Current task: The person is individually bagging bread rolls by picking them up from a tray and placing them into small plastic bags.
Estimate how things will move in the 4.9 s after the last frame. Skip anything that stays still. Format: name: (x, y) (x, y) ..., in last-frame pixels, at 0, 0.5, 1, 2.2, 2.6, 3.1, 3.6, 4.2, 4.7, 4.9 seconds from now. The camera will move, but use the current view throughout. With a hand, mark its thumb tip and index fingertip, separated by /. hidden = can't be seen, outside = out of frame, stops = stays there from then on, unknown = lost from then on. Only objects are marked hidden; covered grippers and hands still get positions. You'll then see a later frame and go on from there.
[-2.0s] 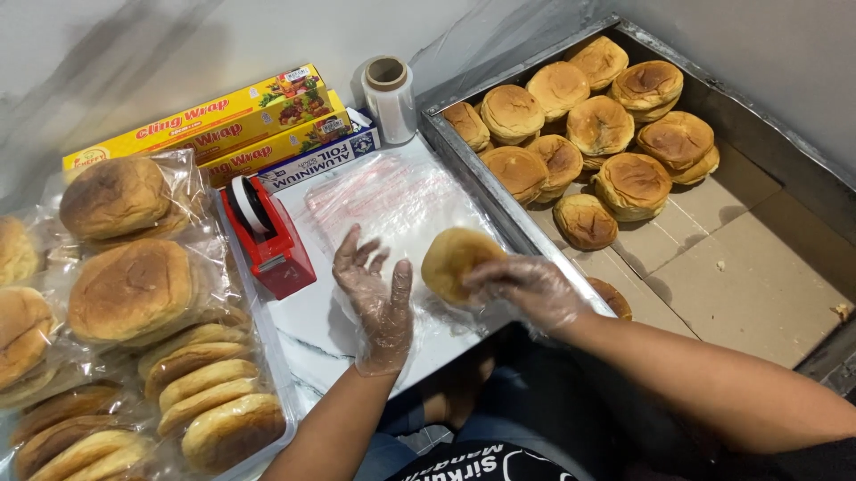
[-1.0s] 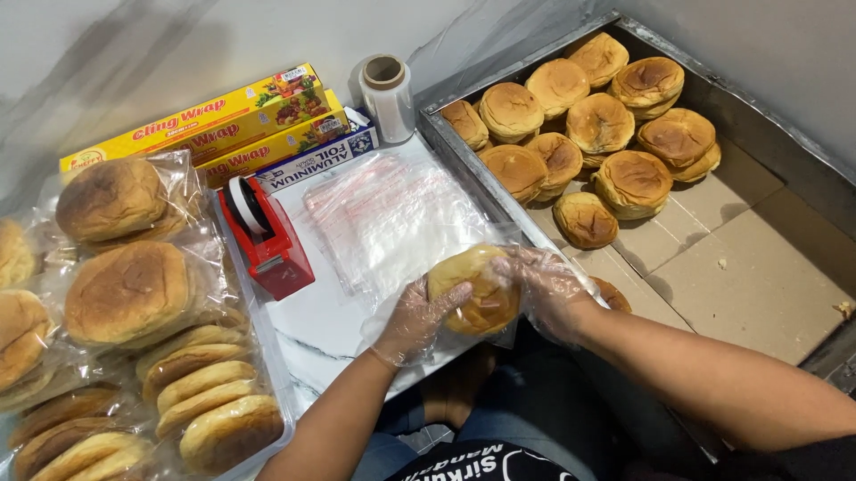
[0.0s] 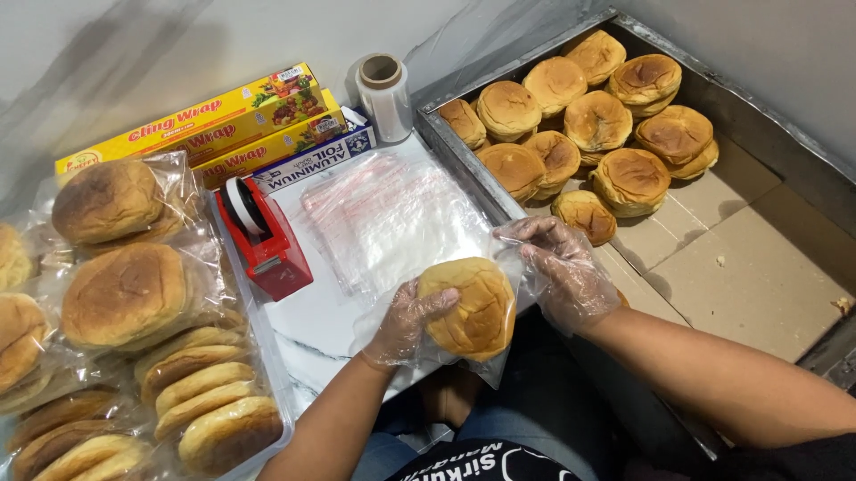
golden bread roll in clear bag: (468, 307) (464, 321) (460, 322) (466, 307) (433, 259) (442, 265) (482, 299) (466, 284) (450, 260) (413, 303)
left hand: (464, 290)/(471, 274) (456, 297)/(470, 284) (448, 299)/(466, 281) (452, 281)/(470, 270) (424, 253)/(421, 234) (435, 253)/(433, 233) (473, 287)/(476, 269) (434, 259)/(451, 257) (402, 256)/(415, 239) (356, 324)/(404, 311)
right hand: (510, 252)/(513, 245) (528, 277)/(517, 269) (516, 256)/(517, 266) (523, 213)/(508, 213) (471, 288)/(468, 265) (476, 299)/(478, 263) (541, 241)/(495, 238) (534, 226)/(495, 230) (563, 207)/(507, 197) (554, 211)/(504, 203)

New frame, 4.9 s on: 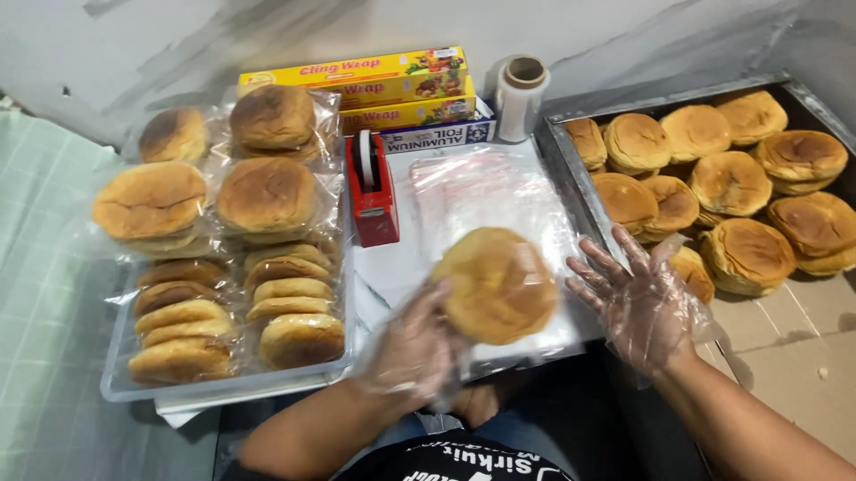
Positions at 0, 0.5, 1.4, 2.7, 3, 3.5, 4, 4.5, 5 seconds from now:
golden bread roll in clear bag: (495, 285) (109, 310) (192, 298) stops
clear plastic bag: hidden hidden hidden hidden hidden (515, 246) (514, 248) (537, 245) (552, 293)
left hand: (446, 281)/(489, 286) (76, 358)/(88, 309) (182, 339)/(43, 384) (532, 281)/(507, 236) (530, 284)/(520, 252) (530, 277)/(518, 255) (515, 266)/(515, 254) (551, 296)/(546, 290) (521, 251)/(497, 203)
right hand: (669, 244)/(611, 224) (659, 240)/(606, 225) (648, 240)/(598, 223) (666, 245)/(612, 237) (664, 248)/(614, 238) (660, 245)/(609, 240) (656, 246)/(607, 239) (641, 256)/(599, 231) (586, 281)/(592, 249)

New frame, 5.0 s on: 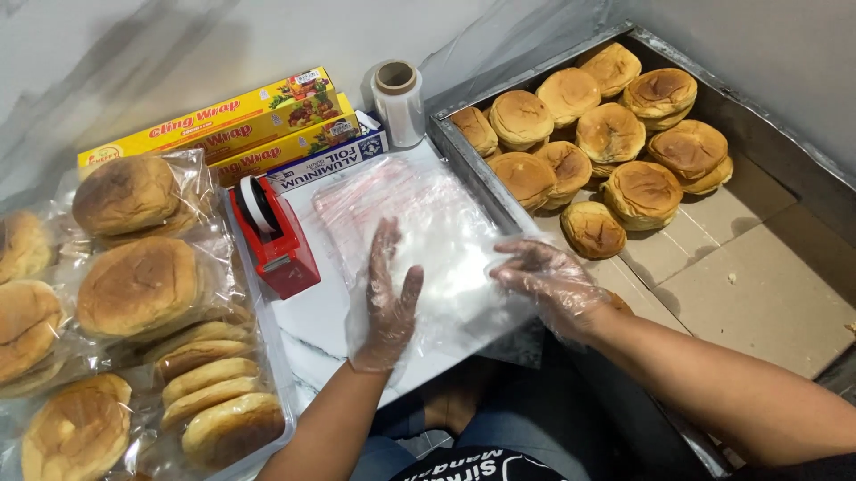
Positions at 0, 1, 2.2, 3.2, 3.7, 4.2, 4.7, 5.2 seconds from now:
clear plastic bag: (471, 294) (478, 339) (504, 348) (475, 295) (468, 276) (465, 274) (465, 272) (470, 281)
left hand: (424, 267)/(390, 222) (444, 273)/(433, 276) (443, 276)/(443, 286) (393, 226)/(413, 223) (433, 258)/(437, 245) (411, 247)/(436, 257) (444, 267)/(405, 229) (494, 311)/(467, 243)
right hand: (498, 273)/(497, 239) (495, 269)/(489, 283) (505, 291)/(498, 304) (508, 264)/(505, 259) (503, 265)/(502, 244) (504, 267)/(503, 274) (551, 250)/(495, 216) (535, 278)/(469, 247)

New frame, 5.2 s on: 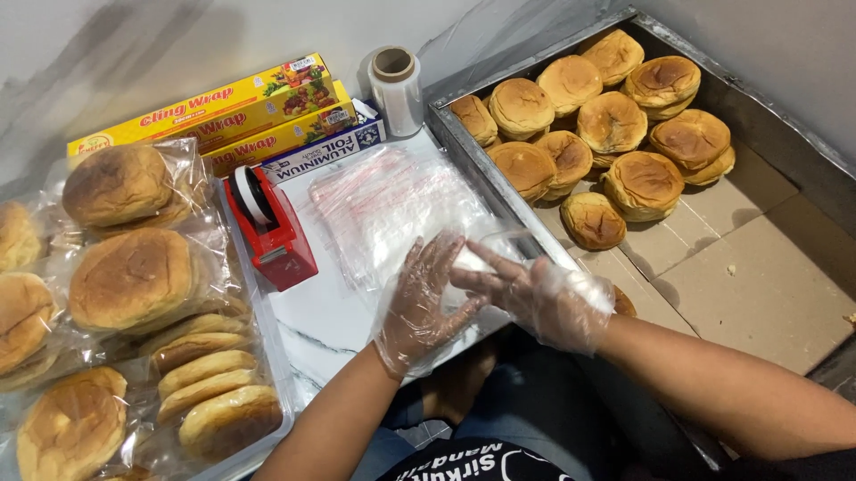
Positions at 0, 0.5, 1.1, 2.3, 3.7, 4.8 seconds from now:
flat brown bread roll: (520, 168) (520, 168) (520, 168) (523, 167) (578, 235) (466, 245)
left hand: (492, 304)/(465, 235) (473, 295)/(456, 245) (438, 277)/(442, 246) (445, 273)/(448, 246) (439, 270)/(439, 241) (486, 309)/(501, 282)
right hand: (534, 271)/(467, 240) (490, 301)/(457, 264) (530, 251)/(509, 255) (554, 171)/(546, 161) (613, 249)/(561, 186) (506, 287)/(502, 252)

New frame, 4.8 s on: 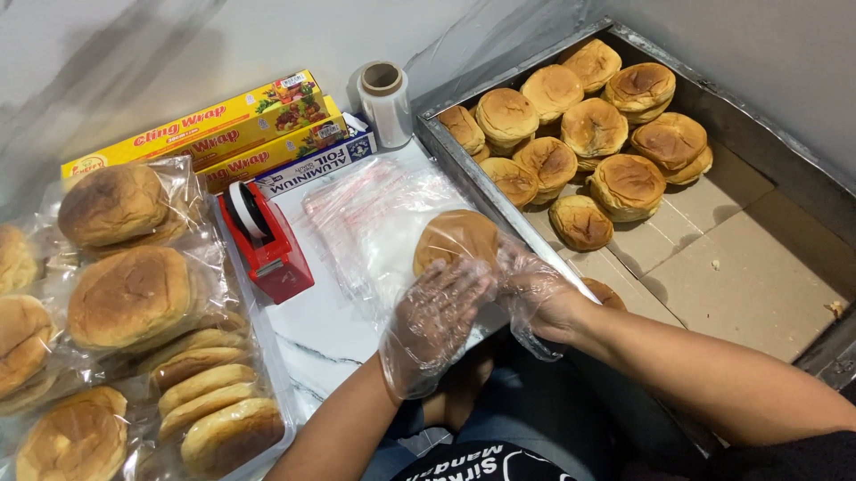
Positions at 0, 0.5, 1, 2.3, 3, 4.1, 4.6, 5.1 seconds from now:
flat brown bread roll: (457, 250) (456, 250) (455, 256) (442, 258) (460, 286) (431, 302) (432, 308) (429, 309)
clear plastic bag: (457, 265) (453, 260) (453, 265) (450, 257) (459, 286) (435, 299) (436, 305) (431, 306)
left hand: (480, 311)/(494, 284) (400, 267)/(370, 246) (413, 250)/(414, 228) (468, 279)/(447, 253) (412, 258)/(421, 248) (374, 256)/(384, 280) (373, 268)/(366, 296) (381, 273)/(372, 304)
right hand: (499, 290)/(494, 256) (489, 280)/(478, 247) (500, 278)/(488, 233) (485, 265)/(469, 232) (482, 266)/(467, 246) (477, 283)/(477, 288) (472, 291)/(475, 297) (459, 379)/(447, 361)

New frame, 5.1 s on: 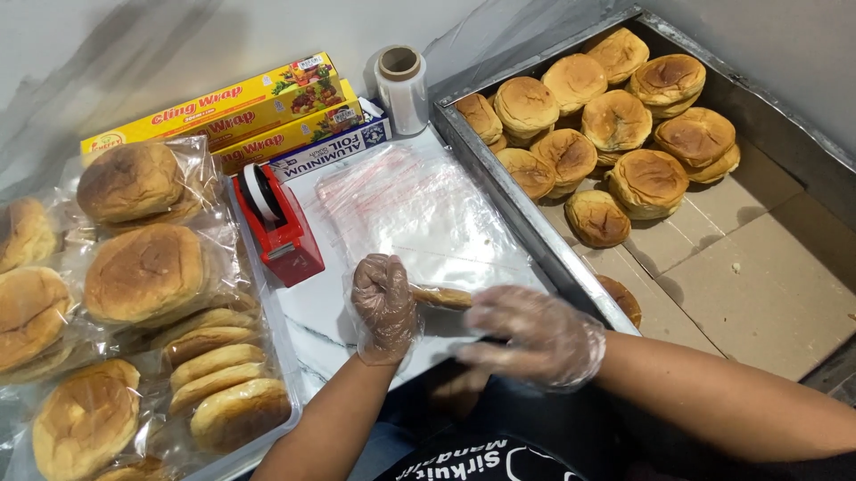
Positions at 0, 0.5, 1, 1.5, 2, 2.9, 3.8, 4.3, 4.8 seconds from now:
flat brown bread roll: (440, 297) (448, 306) (465, 248) (458, 265) (479, 283) (469, 269) (476, 287) (445, 258) (430, 251)
clear plastic bag: (443, 294) (448, 303) (465, 252) (458, 266) (479, 284) (469, 269) (476, 289) (446, 262) (430, 255)
left hand: (393, 259)/(384, 289) (408, 261)/(397, 293) (418, 244)/(377, 209) (462, 265)/(454, 225) (488, 293)/(482, 261) (478, 262)/(469, 236) (485, 279)/(479, 255) (445, 244)/(426, 222) (408, 235)/(404, 222)
right hand: (469, 367)/(458, 348) (467, 323)/(451, 288) (492, 280)/(487, 232) (463, 308)/(475, 221) (508, 260)/(487, 241) (499, 240)/(487, 227) (551, 220)/(512, 200) (486, 318)/(481, 268) (494, 267)/(490, 240)

